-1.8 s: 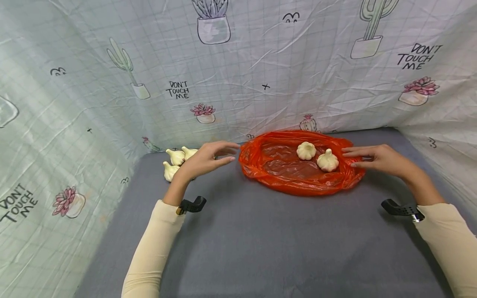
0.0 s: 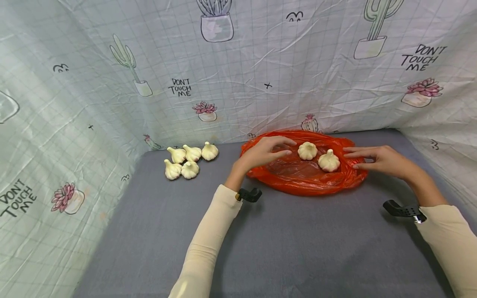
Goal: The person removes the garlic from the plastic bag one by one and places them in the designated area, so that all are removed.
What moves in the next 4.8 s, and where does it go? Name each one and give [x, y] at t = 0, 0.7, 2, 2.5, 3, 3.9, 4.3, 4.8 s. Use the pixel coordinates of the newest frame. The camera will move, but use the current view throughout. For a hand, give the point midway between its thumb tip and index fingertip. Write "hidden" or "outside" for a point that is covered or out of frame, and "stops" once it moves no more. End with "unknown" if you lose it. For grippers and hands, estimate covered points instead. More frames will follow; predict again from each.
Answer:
white garlic bulb: [307, 151] [307, 151] [308, 152] [307, 152] [298, 152] [285, 153] [269, 153] [256, 154]
left hand: [293, 150] [299, 146] [315, 149] [313, 148] [302, 146] [288, 148] [270, 147] [256, 147]

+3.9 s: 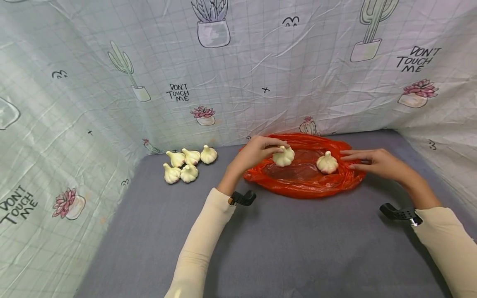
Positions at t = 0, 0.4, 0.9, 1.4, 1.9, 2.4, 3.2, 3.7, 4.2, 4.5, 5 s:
white garlic bulb: [283, 156] [267, 156] [254, 156] [239, 159] [229, 161] [220, 162] [213, 162] [208, 164] [207, 167] stops
left hand: [285, 150] [268, 150] [254, 150] [239, 153] [228, 154] [219, 155] [212, 156] [207, 157] [205, 161] stops

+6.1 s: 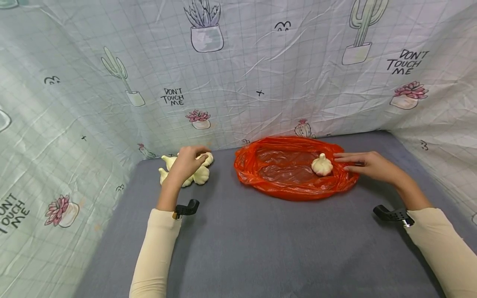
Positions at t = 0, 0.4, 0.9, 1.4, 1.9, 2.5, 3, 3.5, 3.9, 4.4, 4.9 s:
white garlic bulb: [322, 166] [322, 166] [322, 166] [322, 166] [322, 166] [322, 166] [323, 167] [323, 167] [322, 167] [305, 156] [274, 159]
left hand: [208, 154] [233, 152] [281, 150] [311, 150] [321, 156] [325, 157] [328, 158] [326, 159] [330, 162] [309, 149] [276, 153]

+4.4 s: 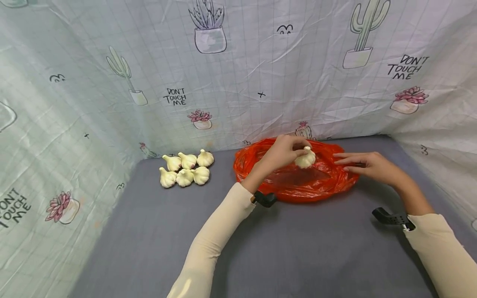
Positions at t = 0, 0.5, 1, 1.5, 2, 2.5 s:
white garlic bulb: [305, 158] [275, 160] [247, 167] [218, 171] [198, 177] [180, 184]
left hand: [309, 151] [277, 154] [246, 160] [216, 165] [193, 171] [177, 178]

